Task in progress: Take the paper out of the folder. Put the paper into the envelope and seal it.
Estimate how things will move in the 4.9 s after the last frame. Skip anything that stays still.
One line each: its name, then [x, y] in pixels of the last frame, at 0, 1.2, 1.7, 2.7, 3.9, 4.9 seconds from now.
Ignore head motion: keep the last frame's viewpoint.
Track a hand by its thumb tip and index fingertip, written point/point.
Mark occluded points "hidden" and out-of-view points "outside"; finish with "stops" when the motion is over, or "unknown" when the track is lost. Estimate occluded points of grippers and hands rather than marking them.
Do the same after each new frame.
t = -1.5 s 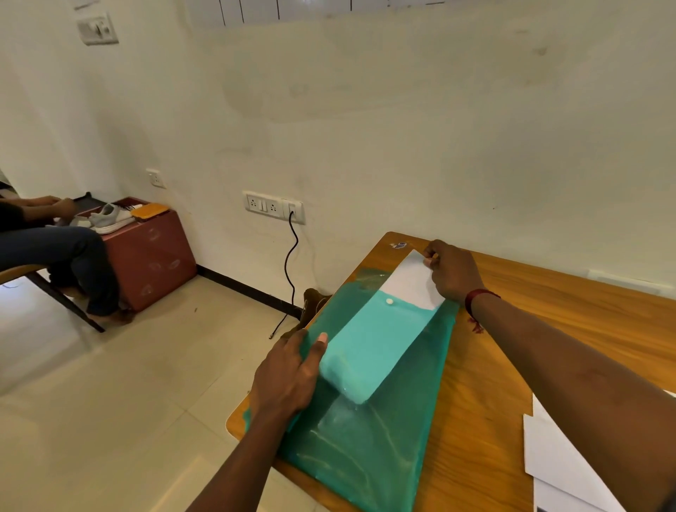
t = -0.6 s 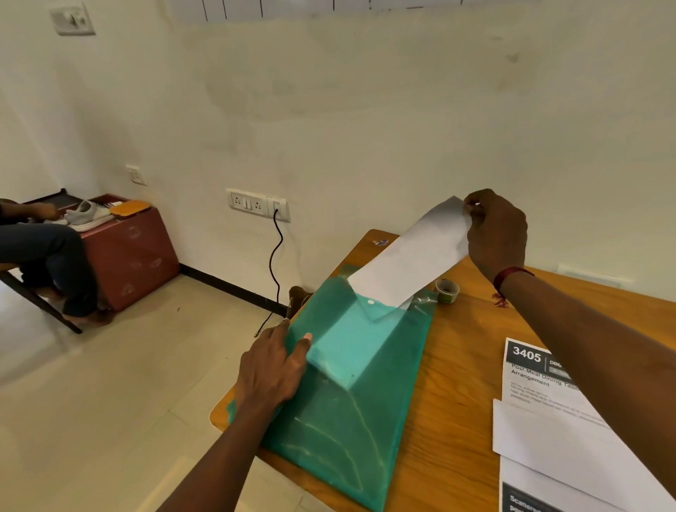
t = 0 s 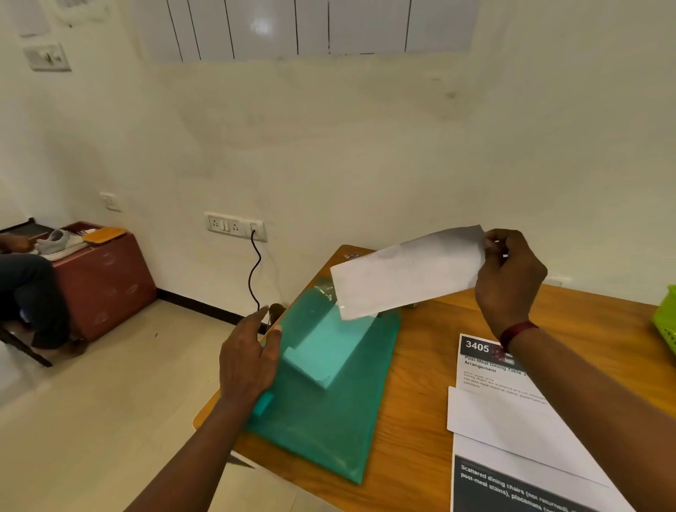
white envelope: [409, 271] [626, 380] [524, 390] [486, 401] [498, 377] [485, 391]
left hand: [276, 326]/[267, 310] [495, 340]/[486, 339] [526, 374]/[511, 353] [473, 385]/[493, 364] [522, 428]/[527, 342] [479, 438]/[485, 350]
right hand: [491, 242]/[487, 236] outside [500, 494]/[510, 453] [598, 426]/[595, 401] [596, 400]/[601, 410] [550, 431]/[551, 400]

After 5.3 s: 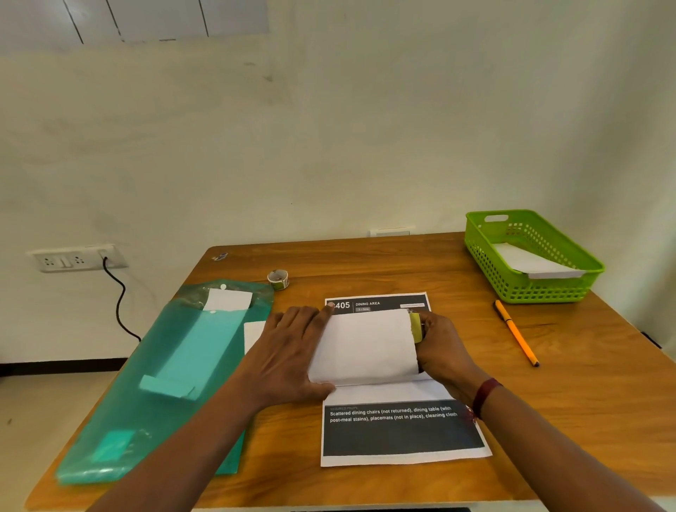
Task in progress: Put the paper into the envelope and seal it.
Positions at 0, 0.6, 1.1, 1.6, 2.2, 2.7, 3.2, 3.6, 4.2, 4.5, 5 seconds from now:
white envelope: [336, 344] [318, 329] [277, 337] [271, 330] [280, 327] [296, 335] [331, 340] [329, 328] [351, 326] [360, 326] [372, 317]
folded white paper: [382, 382] [382, 382] [383, 360] [411, 327] [411, 330] [406, 345] [424, 351] [430, 324] [446, 325] hidden hidden
left hand: [341, 388]/[329, 309] [312, 363]/[308, 303] [278, 365]/[271, 314] [272, 361]/[265, 309] [284, 361]/[275, 303] [299, 368]/[296, 305] [337, 369]/[331, 306] [339, 360]/[323, 301] [360, 358]/[350, 285] [371, 355]/[358, 283] [385, 346]/[358, 276]
right hand: [389, 352]/[387, 323] [413, 324]/[414, 323] [390, 367]/[398, 329] [448, 330]/[448, 321] [454, 326]/[450, 322] [440, 331]/[436, 327] [441, 330]/[439, 307] [456, 319]/[465, 312] [441, 327]/[445, 317] [461, 316]/[439, 318] [447, 316]/[450, 295]

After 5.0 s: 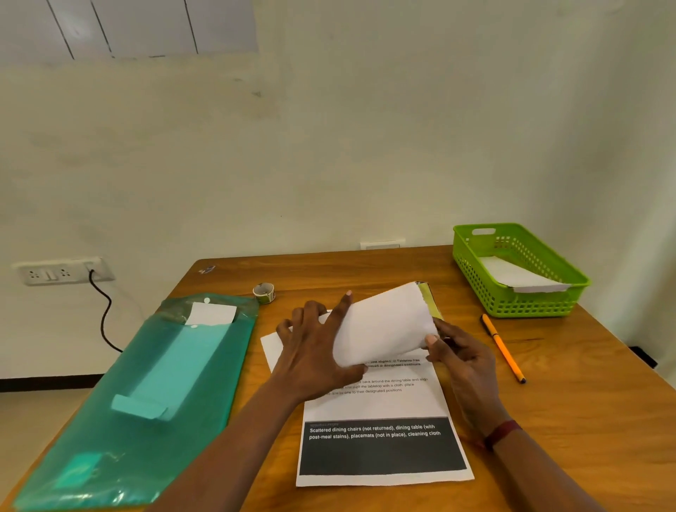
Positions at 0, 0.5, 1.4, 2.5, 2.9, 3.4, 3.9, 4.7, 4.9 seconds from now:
white envelope: [354, 333] [353, 280] [351, 324] [351, 333] [353, 316] [340, 327] [355, 302] [357, 363] [356, 366]
left hand: [367, 363]/[341, 290] [386, 310]/[323, 261] [348, 266]/[344, 258] [333, 230]/[339, 238] [335, 239]/[335, 240] [291, 244]/[292, 243] [287, 282]/[286, 276] [297, 364]/[295, 350] [299, 354]/[292, 341]
right hand: [428, 332]/[432, 310] [401, 253]/[415, 212] [383, 251]/[378, 222] [372, 250]/[363, 230] [372, 236]/[388, 204] [362, 330]/[366, 298] [410, 316]/[405, 311] [393, 388]/[379, 366] [385, 379]/[378, 354]

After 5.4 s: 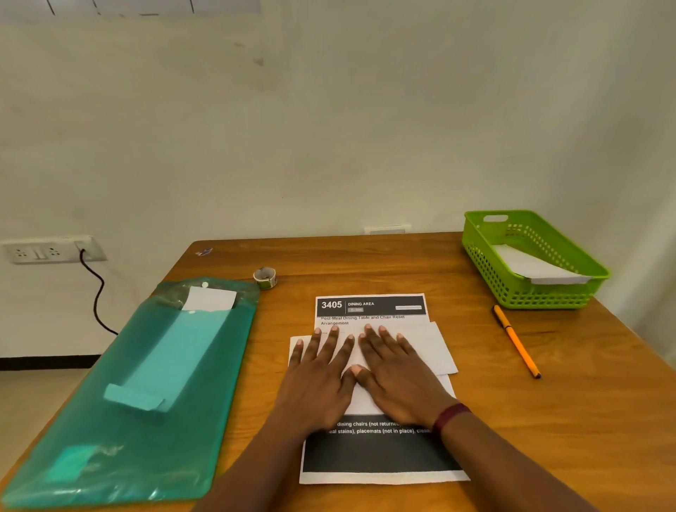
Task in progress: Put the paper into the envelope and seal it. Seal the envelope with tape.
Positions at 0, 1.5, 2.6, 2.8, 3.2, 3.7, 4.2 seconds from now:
small tape roll: [265, 278] [265, 278] [365, 340] [373, 345] [377, 351] [381, 348] [383, 348]
left hand: [354, 366]/[349, 330] [312, 304]/[308, 292] [372, 347]/[373, 344] [381, 352]/[380, 358] [388, 359]/[385, 362] [381, 360]/[380, 363] [386, 365]/[382, 362]
right hand: [359, 365]/[362, 328] [403, 357]/[406, 344] [388, 368]/[393, 343] [385, 369]/[384, 344] [387, 366]/[385, 343] [393, 362]/[394, 338] [396, 362]/[396, 347]

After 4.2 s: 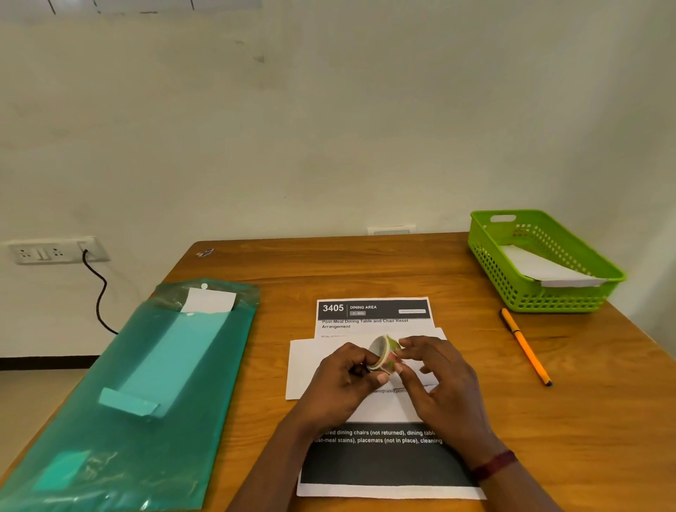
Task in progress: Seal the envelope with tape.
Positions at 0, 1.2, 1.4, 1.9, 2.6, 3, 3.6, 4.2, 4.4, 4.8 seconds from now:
small tape roll: [384, 354] [363, 336] [306, 289] [273, 281] stops
small pinkish piece of tape: hidden [411, 353] [405, 357] [403, 353] [410, 351] [457, 337] [444, 337] [429, 334] stops
left hand: [388, 371]/[384, 368] [352, 336]/[357, 337] [304, 292]/[303, 292] [269, 286]/[265, 275] [339, 340]/[345, 322] [423, 359]/[421, 337] [425, 370]/[431, 344] stops
right hand: [399, 368]/[398, 353] [418, 354]/[421, 352] [415, 356]/[414, 357] [409, 353]/[412, 354] [423, 345]/[418, 344] [466, 334]/[460, 335] [445, 328]/[442, 334] [429, 330]/[428, 331] stops

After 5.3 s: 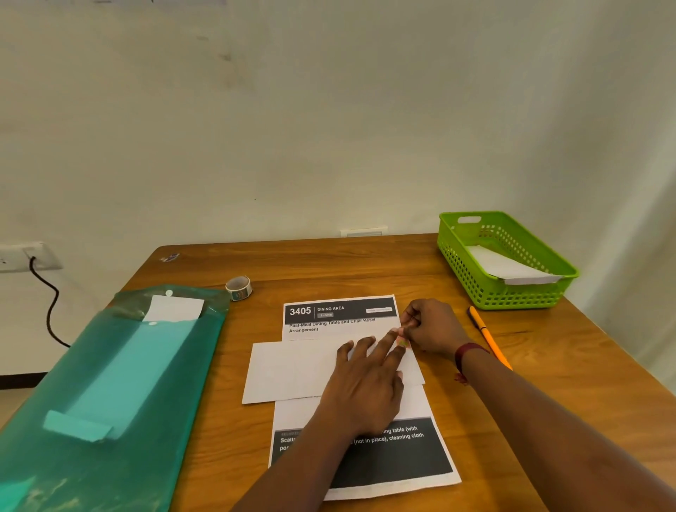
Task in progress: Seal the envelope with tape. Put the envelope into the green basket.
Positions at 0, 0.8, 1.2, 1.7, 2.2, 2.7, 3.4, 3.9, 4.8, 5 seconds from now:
white envelope: [331, 368] [331, 368] [331, 368] [331, 368] [335, 371] [346, 369] [363, 328] [469, 255] [516, 249] [507, 251]
small pinkish piece of tape: [402, 337] [405, 341] [403, 341] [402, 343] [400, 338] [407, 338] [376, 259] [450, 175] [472, 228] hidden
left hand: [400, 373]/[398, 345] [399, 372]/[394, 345] [397, 369]/[394, 349] [291, 341]/[290, 321] [279, 341]/[266, 344] [298, 337]/[279, 348] [316, 317]/[316, 331] [446, 312]/[433, 292] [523, 269]/[501, 262] [516, 265]/[491, 257]
right hand: [401, 332]/[402, 323] [406, 349]/[400, 326] [405, 346]/[401, 327] [396, 373]/[388, 361] [323, 413]/[327, 393] [329, 417]/[335, 412] [374, 356]/[369, 361] [499, 292]/[490, 298] [548, 250]/[553, 268] [538, 249]/[543, 266]

